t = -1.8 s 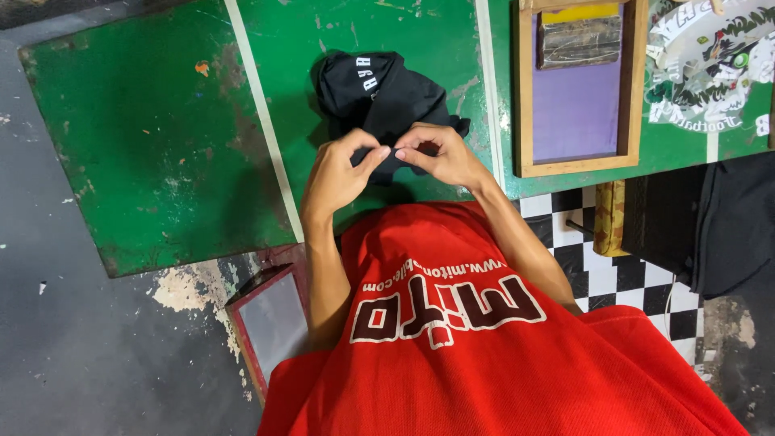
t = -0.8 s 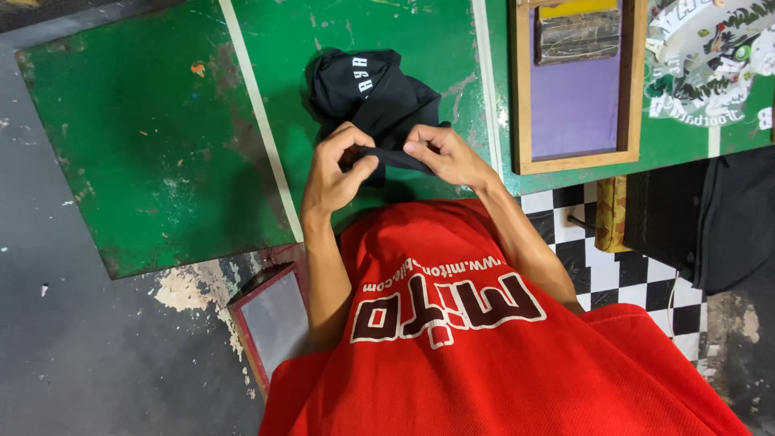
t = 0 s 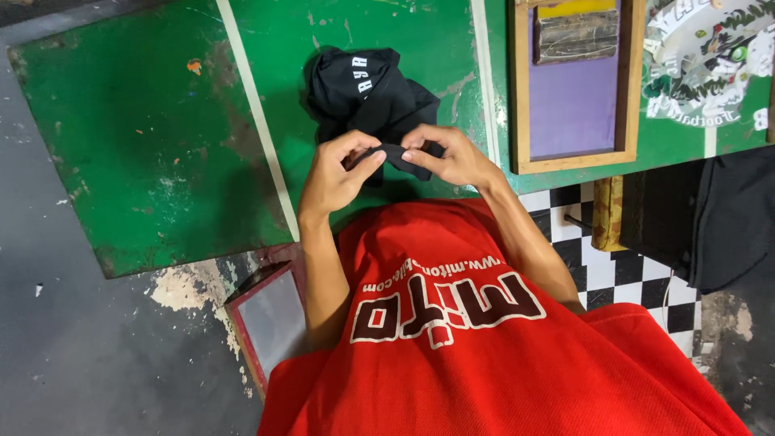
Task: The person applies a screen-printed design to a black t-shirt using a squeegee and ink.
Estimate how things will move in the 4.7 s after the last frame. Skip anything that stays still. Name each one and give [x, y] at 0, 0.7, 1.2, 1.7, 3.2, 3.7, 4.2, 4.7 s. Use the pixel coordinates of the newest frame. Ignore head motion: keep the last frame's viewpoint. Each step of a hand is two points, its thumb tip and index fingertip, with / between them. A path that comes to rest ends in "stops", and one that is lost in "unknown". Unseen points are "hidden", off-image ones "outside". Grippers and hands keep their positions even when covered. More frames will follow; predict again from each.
black t-shirt with white lettering: [373, 104] [373, 105] [376, 109] [361, 117] [363, 107] [374, 112] [379, 111] [372, 113]
left hand: [383, 157]/[381, 153] [377, 154]/[375, 146] [374, 153]/[375, 156] [329, 161]/[333, 158] [388, 151]/[384, 133] [388, 146]/[379, 143] [396, 147]/[391, 140] [372, 142]/[364, 138]
right hand: [407, 156]/[407, 150] [409, 152]/[409, 146] [407, 158]/[412, 155] [415, 155]/[413, 150] [409, 147]/[419, 152] [425, 146]/[420, 142] [433, 146]/[431, 149] [416, 148]/[415, 147]

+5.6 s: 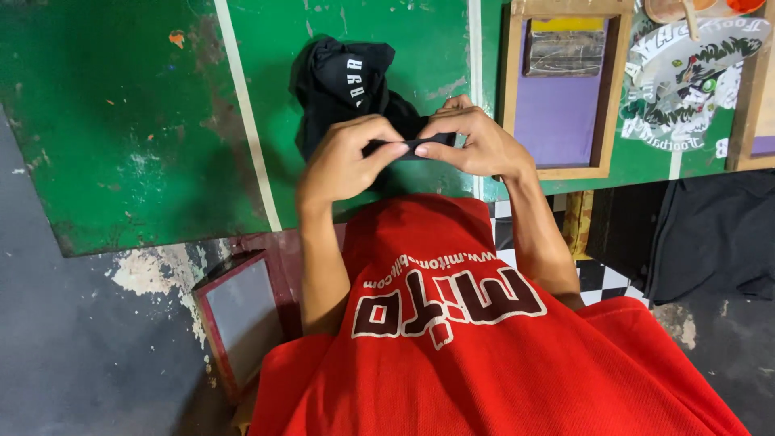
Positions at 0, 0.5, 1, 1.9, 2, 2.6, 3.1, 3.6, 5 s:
black t-shirt with white lettering: [357, 102] [363, 100] [383, 112] [383, 106] [385, 104] [401, 111] [400, 114] [405, 102] [396, 118]
left hand: [401, 152]/[395, 141] [401, 150]/[393, 138] [379, 178]/[359, 181] [416, 182]/[415, 146] [430, 180]/[424, 153] [390, 164]/[376, 155] [378, 171]/[369, 161] [403, 160]/[389, 161] [383, 161]/[359, 165]
right hand: [420, 156]/[420, 146] [423, 158]/[427, 146] [480, 96]/[484, 92] [434, 165]/[427, 157] [433, 170]/[424, 164] [483, 88]/[493, 60] [461, 121]/[465, 113] [416, 164]/[420, 149] [469, 112]/[470, 110]

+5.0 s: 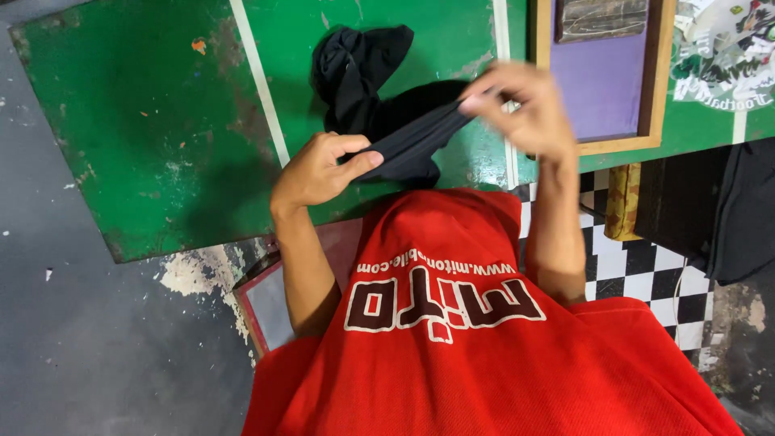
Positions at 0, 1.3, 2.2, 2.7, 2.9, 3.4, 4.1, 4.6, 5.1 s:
black t-shirt with white lettering: [390, 114] [393, 94] [390, 95] [395, 97] [399, 98] [404, 102] [424, 126] [430, 114] [439, 114]
left hand: [378, 158]/[356, 163] [387, 166]/[384, 145] [401, 139]/[393, 128] [413, 166]/[408, 160] [417, 168]/[413, 159] [415, 163]/[409, 155] [404, 190]/[400, 180] [400, 182]/[395, 173] [401, 192]/[392, 176]
right hand: [467, 101]/[469, 99] [399, 161]/[396, 143] [415, 133]/[413, 122] [483, 78]/[487, 69] [510, 68]/[514, 63] [481, 114]/[502, 64] [498, 113]/[501, 102] [433, 159]/[424, 131] [411, 171]/[407, 165]

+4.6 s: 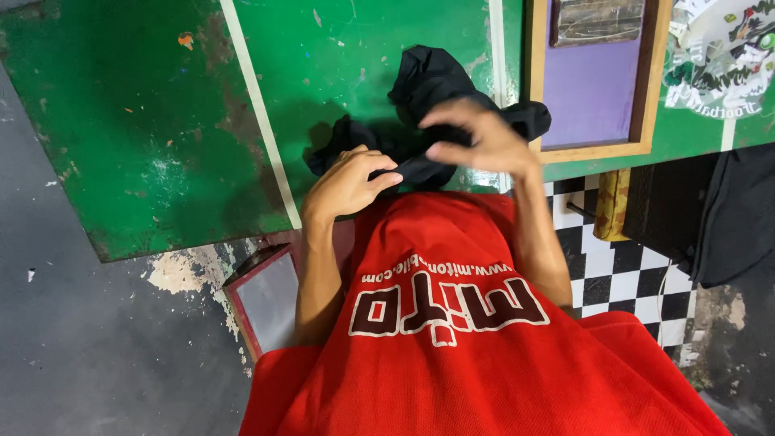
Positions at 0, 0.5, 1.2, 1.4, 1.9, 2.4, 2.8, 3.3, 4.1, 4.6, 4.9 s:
black t-shirt with white lettering: [430, 111] [439, 112] [424, 130] [423, 130] [414, 136] [416, 126] [424, 112] [418, 127] [430, 125] [419, 129] [418, 126]
left hand: [397, 180]/[392, 170] [398, 191]/[390, 174] [379, 159]/[376, 143] [375, 159]/[375, 138] [359, 141]/[353, 128] [351, 131]/[357, 113] [394, 135]/[384, 103] [353, 137]/[343, 93] [418, 165]/[394, 113] [379, 159]/[358, 121] [364, 132]/[358, 127]
right hand: [432, 157]/[424, 128] [409, 170]/[406, 163] [438, 147]/[430, 135] [439, 157]/[432, 132] [430, 113]/[437, 100] [479, 85]/[477, 68] [400, 124]/[448, 55] [470, 111]/[461, 61] [443, 165]/[437, 147] [451, 141]/[465, 135] [454, 75]/[448, 69]

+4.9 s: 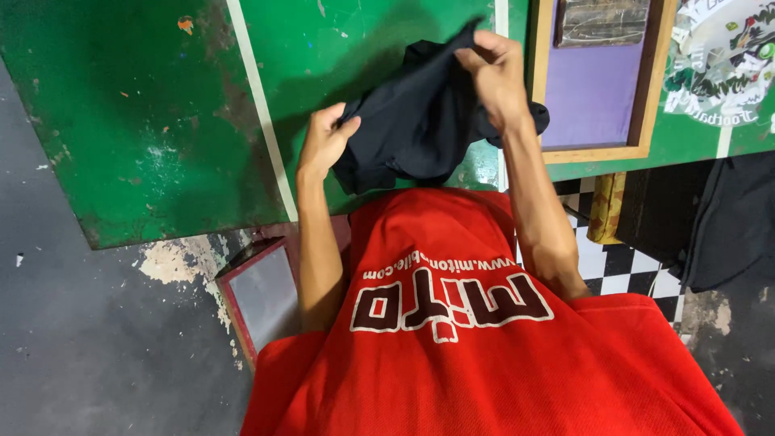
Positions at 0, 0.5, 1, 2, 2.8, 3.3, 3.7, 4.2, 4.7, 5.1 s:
black t-shirt with white lettering: [418, 119] [420, 115] [420, 117] [423, 115] [407, 108] [387, 160] [399, 157] [385, 161] [387, 173] [393, 168]
left hand: [363, 123]/[357, 118] [344, 129]/[352, 97] [363, 119]/[356, 114] [373, 120]/[351, 119] [347, 138]/[323, 129] [350, 148]/[331, 137] [361, 152]/[353, 155] [353, 159]/[349, 158] [364, 172]/[356, 160] [345, 169]/[328, 151]
right hand: [456, 67]/[451, 61] [469, 117]/[452, 118] [446, 107]/[436, 90] [461, 137]/[465, 89] [452, 75]/[453, 30] [444, 128]/[414, 147] [402, 135]/[433, 85] [411, 148]/[412, 127] [403, 161]/[403, 158] [430, 154]/[451, 141]

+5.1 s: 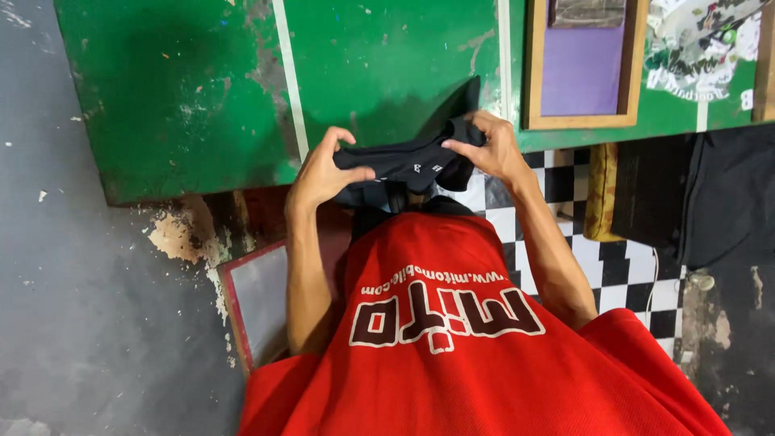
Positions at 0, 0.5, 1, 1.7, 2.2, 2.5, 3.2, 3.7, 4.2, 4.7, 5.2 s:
black t-shirt with white lettering: [409, 160] [436, 175] [410, 99] [396, 95] [407, 100] [401, 100] [399, 90] [422, 83] [412, 32] [401, 49] [406, 61]
left hand: [363, 160]/[347, 142] [340, 195]/[339, 187] [327, 46]/outside [354, 155]/[335, 147] [332, 151]/[319, 152] [330, 150]/[326, 152] [342, 128]/[326, 112] [373, 33]/[356, 8] outside [333, 143]/[321, 143] [336, 154]/[337, 153]
right hand: [447, 146]/[467, 134] [499, 183]/[500, 167] unknown

